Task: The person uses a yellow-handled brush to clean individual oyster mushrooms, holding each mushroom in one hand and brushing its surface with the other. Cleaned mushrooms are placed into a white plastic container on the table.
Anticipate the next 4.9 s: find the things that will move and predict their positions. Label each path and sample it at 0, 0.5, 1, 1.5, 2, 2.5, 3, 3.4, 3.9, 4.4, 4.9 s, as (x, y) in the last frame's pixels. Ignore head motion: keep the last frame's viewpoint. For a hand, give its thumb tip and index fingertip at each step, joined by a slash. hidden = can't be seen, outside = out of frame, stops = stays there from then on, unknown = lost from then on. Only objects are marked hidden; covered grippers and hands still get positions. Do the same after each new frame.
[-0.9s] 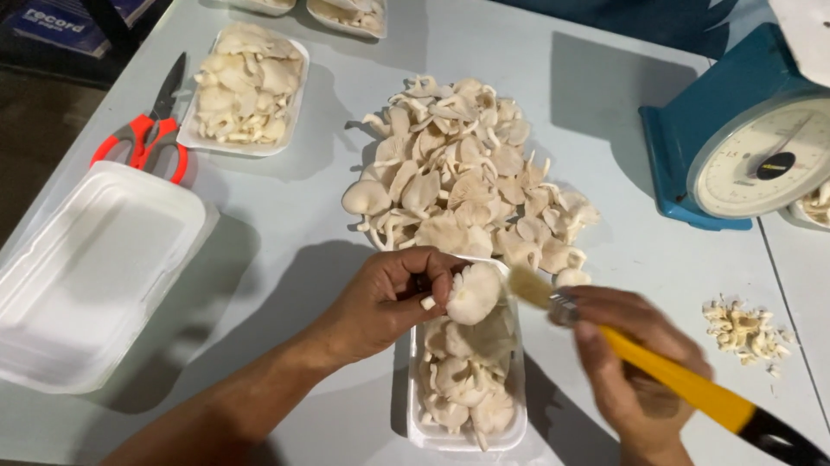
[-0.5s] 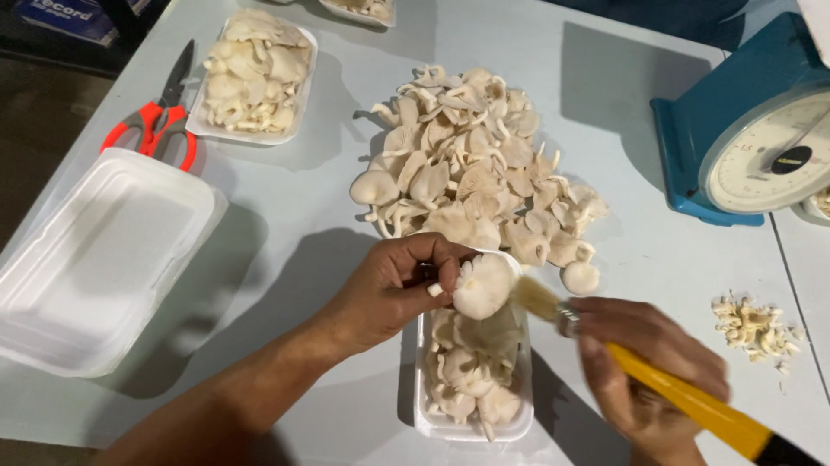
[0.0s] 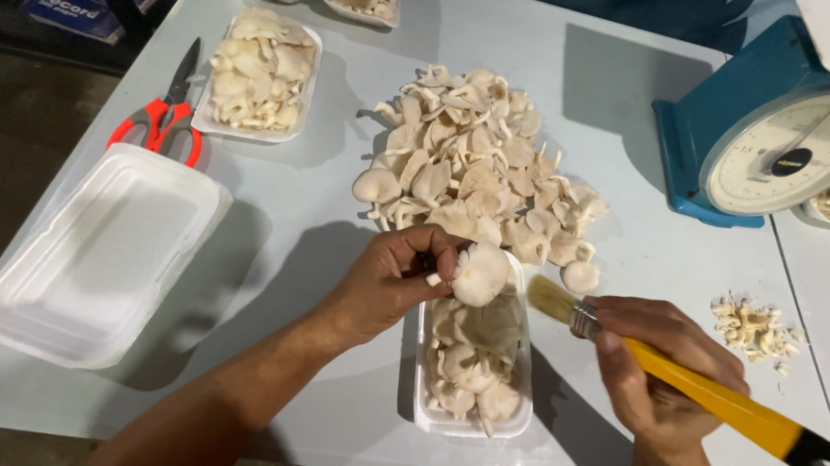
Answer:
yellow-handled brush: (674, 375) (685, 360) (657, 341) (645, 349) (643, 346) (629, 353) (630, 363) (626, 364) (624, 377) (633, 377) (661, 360)
left hand: (456, 286)/(445, 278) (460, 294)/(452, 287) (463, 297)/(459, 293) (466, 296)/(459, 294) (462, 296)/(460, 294) (463, 291)/(458, 288) (456, 294)/(450, 285) (458, 292)/(450, 286) (461, 291)/(454, 284) (459, 294)/(455, 288) (458, 297)/(453, 291)
right hand: (602, 323)/(599, 317) (615, 314)/(615, 303) (603, 322)/(586, 306) (580, 329)/(564, 307) (589, 321)/(566, 296) (569, 327)/(552, 302) (566, 337)/(545, 314) (564, 339)/(543, 313) (556, 351)/(529, 335) (568, 351)/(542, 332) (600, 332)/(582, 305)

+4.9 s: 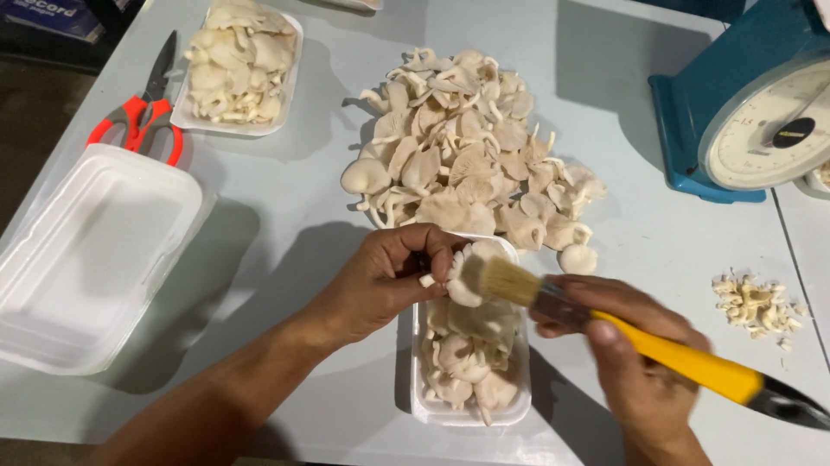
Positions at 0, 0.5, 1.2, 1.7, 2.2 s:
yellow-handled brush: (652, 347) (650, 323) (673, 337) (657, 340) (658, 354)
right hand: (589, 320)/(571, 293) (598, 298)/(571, 267) (616, 315)/(588, 292) (591, 312)/(569, 297) (589, 324)/(567, 309)

